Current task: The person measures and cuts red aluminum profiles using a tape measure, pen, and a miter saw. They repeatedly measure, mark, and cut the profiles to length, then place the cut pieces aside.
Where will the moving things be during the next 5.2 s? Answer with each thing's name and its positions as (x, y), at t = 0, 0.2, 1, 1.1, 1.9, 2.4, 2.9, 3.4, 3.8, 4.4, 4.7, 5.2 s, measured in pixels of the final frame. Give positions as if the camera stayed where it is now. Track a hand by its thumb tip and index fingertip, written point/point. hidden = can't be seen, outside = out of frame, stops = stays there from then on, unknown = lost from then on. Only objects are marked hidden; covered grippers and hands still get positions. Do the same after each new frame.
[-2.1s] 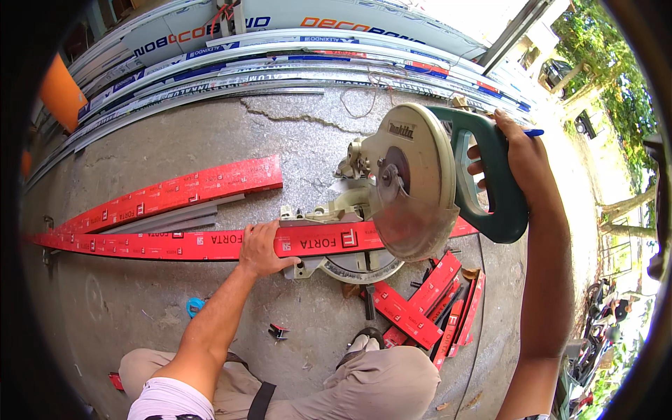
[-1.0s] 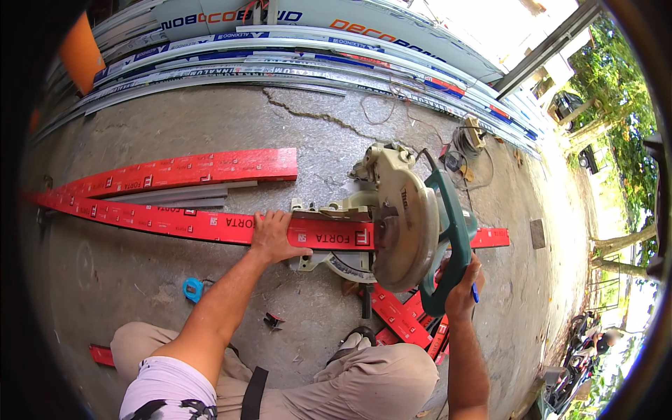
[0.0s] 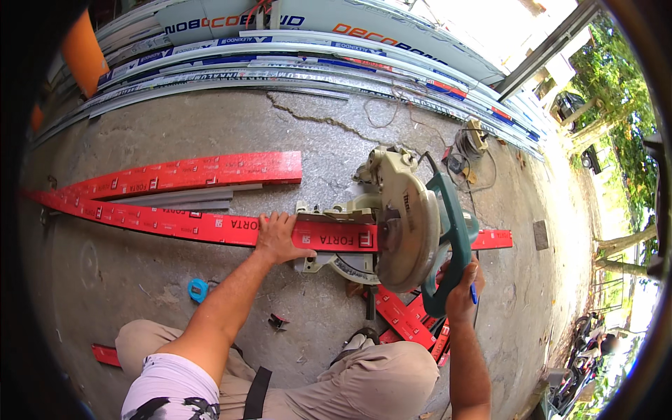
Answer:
Makita miter saw with green handle: (414, 226) (415, 224) (405, 221) (405, 221) (404, 222) (423, 215) (430, 188) stops
long red aluminum profile: (218, 228) (219, 228) (175, 225) (176, 226) (174, 225) (171, 224) (160, 225) stops
short red aluminum profile piece: hidden hidden hidden hidden hidden (460, 244) (460, 244) (455, 244) (458, 247) (387, 287) (271, 288) (220, 289)
blue pen: (474, 294) (471, 295) (461, 303) (460, 303) (455, 304) (508, 275) hidden hidden hidden (408, 305) (415, 294) (408, 300)
left hand: (314, 256)/(291, 220) (314, 257)/(291, 220) (316, 256)/(293, 219) (316, 256)/(293, 219) (316, 256)/(295, 218) (305, 257)/(292, 216) (217, 269)/(222, 242) (236, 259)/(233, 247) (228, 253)/(223, 241) (271, 288)/(290, 253) (191, 307)/(194, 268) (209, 325)/(194, 284)
right hand: (477, 264)/(454, 257) (474, 266)/(454, 254) (466, 275)/(449, 261) (464, 276)/(449, 261) (456, 279)/(447, 262) (501, 244)/(488, 226) (450, 246)/(452, 259) (453, 247)/(449, 253) (451, 246)/(449, 245) (391, 285)/(392, 278) (397, 277)/(396, 279) (396, 277)/(392, 277)

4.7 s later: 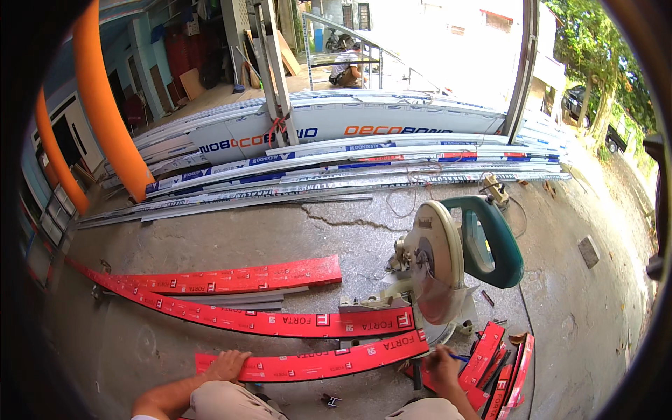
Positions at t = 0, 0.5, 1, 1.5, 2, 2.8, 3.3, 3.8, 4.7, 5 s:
long red aluminum profile: (220, 317) (220, 317) (220, 317) (232, 323) (279, 332) (293, 331) stops
short red aluminum profile piece: (315, 365) (271, 366) (249, 385) (255, 386) (255, 386) (255, 386) (255, 386) (255, 386) (247, 397) (242, 395)
blue pen: (460, 358) (450, 365) (515, 328) (503, 357) (453, 386) (417, 397) (399, 405) (388, 411) (390, 406) (357, 403)
left hand: (247, 387)/(251, 355) (264, 402)/(251, 368) (225, 399)/(206, 368) (230, 340)/(232, 313) (345, 353)/(348, 323) (292, 405)/(296, 385) outside/(349, 411) outside (274, 389)/(256, 357) (266, 381)/(254, 357)
right hand: (440, 347)/(440, 348) (436, 347)/(432, 348) (509, 304)/(504, 305) (494, 338)/(490, 337) (444, 372)/(441, 372) (407, 385)/(404, 384) (389, 395)/(389, 393) (376, 406)/(378, 400) (376, 404)/(380, 392) (351, 406)/(350, 391)

